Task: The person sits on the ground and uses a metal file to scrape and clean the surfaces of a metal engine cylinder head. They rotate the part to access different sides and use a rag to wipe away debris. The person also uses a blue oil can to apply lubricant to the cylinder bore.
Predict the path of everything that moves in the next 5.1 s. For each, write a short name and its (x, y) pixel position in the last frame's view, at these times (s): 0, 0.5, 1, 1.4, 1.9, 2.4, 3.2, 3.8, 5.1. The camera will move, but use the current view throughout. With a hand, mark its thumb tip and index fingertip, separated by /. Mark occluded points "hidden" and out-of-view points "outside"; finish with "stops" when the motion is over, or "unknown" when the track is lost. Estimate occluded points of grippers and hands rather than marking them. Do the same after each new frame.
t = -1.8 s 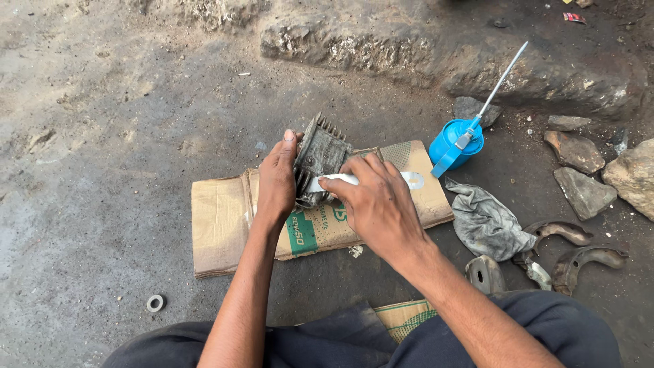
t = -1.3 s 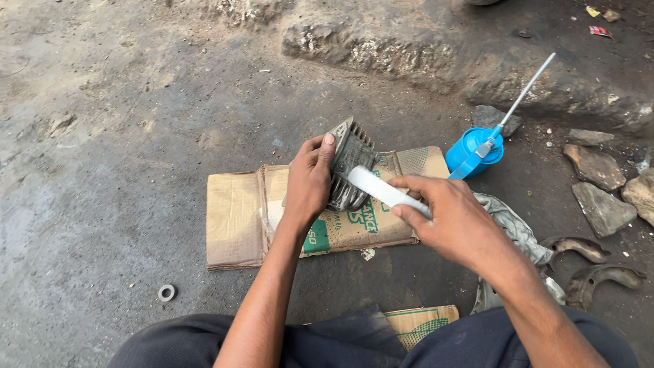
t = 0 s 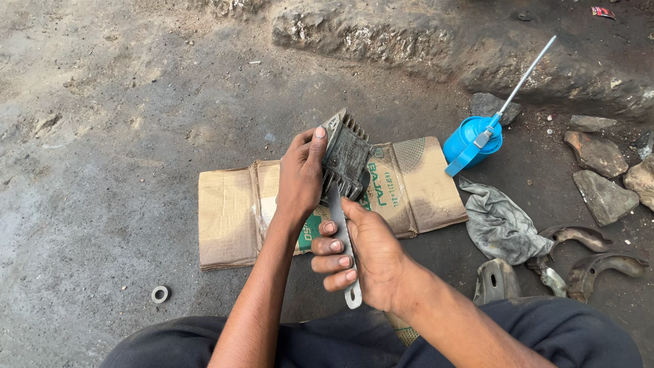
flat serrated metal blade: (343, 245) (319, 241) (328, 243) (353, 236) (370, 228) (331, 251) (329, 243) (315, 245) (382, 187)
left hand: (320, 131)/(329, 145) (331, 139)/(336, 150) stops
right hand: (347, 198)/(337, 232) (344, 195)/(322, 216) (342, 198)/(320, 229) (342, 190)/(340, 229) (346, 191)/(354, 228) (337, 194)/(325, 225) (340, 186)/(322, 222) (335, 191)/(317, 215) (368, 192)/(366, 165)

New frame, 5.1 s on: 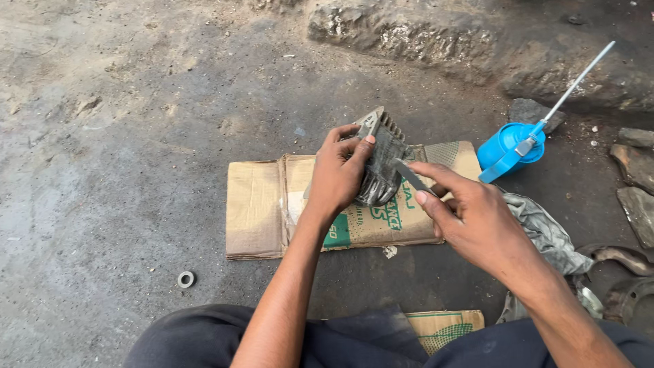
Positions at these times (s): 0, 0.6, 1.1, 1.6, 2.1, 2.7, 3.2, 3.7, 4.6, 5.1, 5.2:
finned metal engine cylinder: (378, 155) (384, 155) (391, 162) (384, 159) (384, 158) (377, 159) stops
flat serrated metal blade: (429, 194) (437, 191) (434, 139) (424, 143) (448, 193) (447, 180) (454, 179) (451, 144) (444, 140) (473, 135) (452, 147)
left hand: (370, 139)/(371, 150) (394, 159)/(396, 137) (382, 173)/(376, 158) (383, 184)/(384, 171) (376, 187)/(386, 176) (374, 187)/(368, 133) (378, 189)/(374, 135) (376, 180)/(374, 135) (383, 176)/(383, 168) (376, 167)/(345, 125) (379, 160)/(339, 127)
right hand: (414, 198)/(412, 169) (437, 200)/(427, 168) (450, 172)/(433, 148) (394, 184)/(396, 176) (386, 191)/(389, 201) (390, 189)/(384, 197) (393, 185)/(391, 193) (409, 175)/(415, 180) (401, 180)/(403, 177) (416, 172)/(419, 171) (401, 182)/(405, 179)

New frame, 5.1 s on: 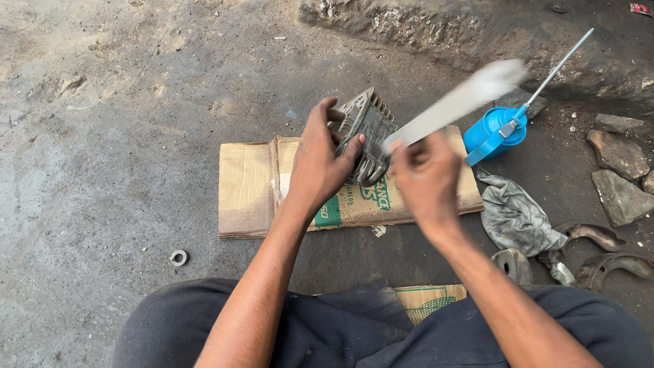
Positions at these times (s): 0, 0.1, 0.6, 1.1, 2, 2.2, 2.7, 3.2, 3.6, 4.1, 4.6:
flat serrated metal blade: (452, 107) (432, 120) (425, 103) (396, 126) (394, 115) (412, 116) (384, 121) (412, 117) (397, 116) (398, 116) (407, 133)
left hand: (361, 140)/(331, 100) (364, 133)/(325, 102) (360, 129)/(335, 135) (358, 129)/(333, 135) (359, 131)/(333, 136) (358, 131)/(333, 139) (358, 131)/(331, 137) (359, 132)/(331, 138) (359, 132)/(332, 143) (360, 131)/(334, 145) (371, 142)/(368, 139)
right hand: (399, 144)/(402, 143) (385, 154)/(389, 152) (384, 147)/(384, 159) (364, 167)/(367, 181) (363, 161)/(374, 180) (375, 155)/(379, 174) (356, 171)/(369, 191) (367, 168)/(369, 183) (362, 165)/(366, 193) (365, 167)/(368, 190) (360, 171)/(375, 191)

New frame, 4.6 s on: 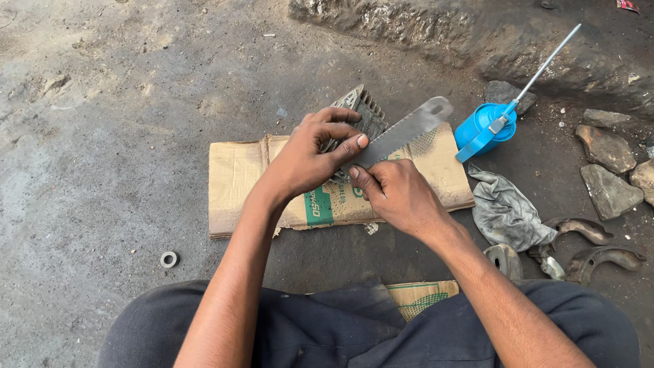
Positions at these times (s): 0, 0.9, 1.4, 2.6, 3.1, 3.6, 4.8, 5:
flat serrated metal blade: (399, 134) (336, 118) (351, 107) (368, 112) (366, 112) (352, 114) (372, 112) (376, 116)
left hand: (362, 144)/(359, 140) (340, 155)/(335, 152) (344, 147)/(337, 152) (350, 153)/(350, 148) (349, 153)/(347, 150) (344, 156)/(347, 151) (353, 156)/(352, 147) (353, 159)/(353, 149)
right hand: (352, 173)/(367, 193) (349, 172)/(358, 171) (347, 173)/(361, 177) (349, 175)/(366, 176) (348, 176)/(365, 179) (350, 178)/(364, 177) (354, 173)/(370, 184) (352, 176)/(368, 186)

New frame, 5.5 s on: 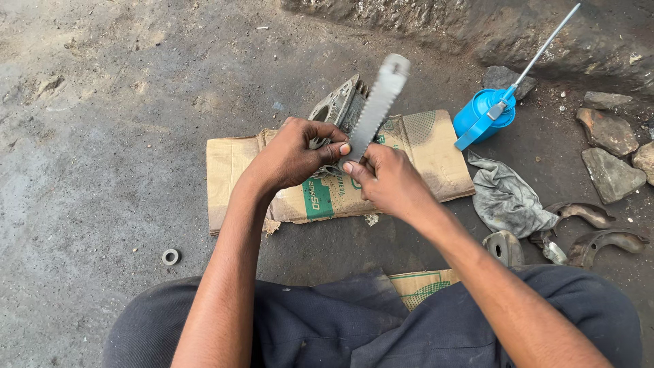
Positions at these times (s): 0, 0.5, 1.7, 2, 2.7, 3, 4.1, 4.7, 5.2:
finned metal engine cylinder: (343, 124) (344, 124) (344, 126) (351, 159) (355, 152) (352, 146) (352, 136) (351, 134) (357, 136)
flat serrated metal blade: (375, 110) (371, 110) (436, 111) (496, 97) (449, 113) (444, 137) (440, 140) (416, 150) (399, 163)
left hand: (349, 151)/(346, 146) (350, 151)/(349, 143) (336, 180)/(323, 130) (340, 180)/(333, 153) (328, 165)/(351, 126) (327, 150)/(333, 126) (340, 168)/(336, 124) (341, 164)/(337, 126) (339, 152)/(338, 127)
right hand: (347, 166)/(360, 174) (351, 166)/(369, 170) (384, 133)/(388, 129) (422, 104)/(441, 83) (422, 129)/(425, 120) (424, 146)/(423, 138) (421, 139)/(413, 129) (413, 159)/(397, 138) (397, 156)/(389, 140)

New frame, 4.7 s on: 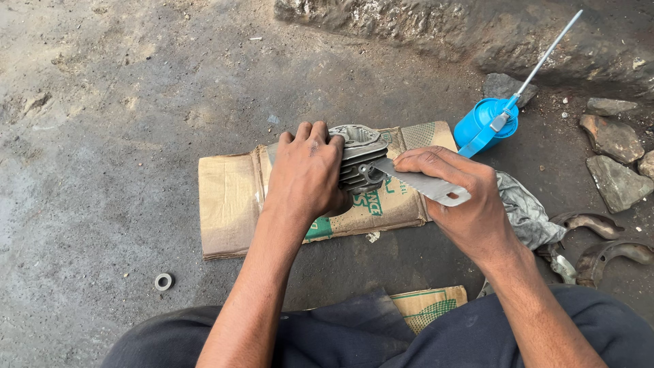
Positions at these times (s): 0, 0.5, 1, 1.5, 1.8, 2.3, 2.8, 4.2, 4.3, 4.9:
flat serrated metal blade: (419, 181) (401, 194) (429, 165) (404, 170) (405, 167) (403, 168) (447, 140) (409, 163) (415, 145) (417, 141)
left hand: (339, 191)/(334, 150) (337, 178)/(335, 151) (329, 189)/(326, 156) (331, 165)/(331, 152) (332, 173)/(331, 151) (333, 187)/(331, 153) (338, 193)/(324, 150) (339, 192)/(335, 147) (336, 191)/(332, 148) (342, 186)/(344, 140)
right hand: (416, 189)/(398, 168) (398, 185)/(389, 170) (422, 166)/(405, 157) (402, 165)/(391, 154) (410, 163)/(395, 153) (404, 162)/(393, 150) (419, 139)/(414, 134) (416, 157)/(403, 143) (416, 152)/(410, 139) (417, 153)/(415, 141)

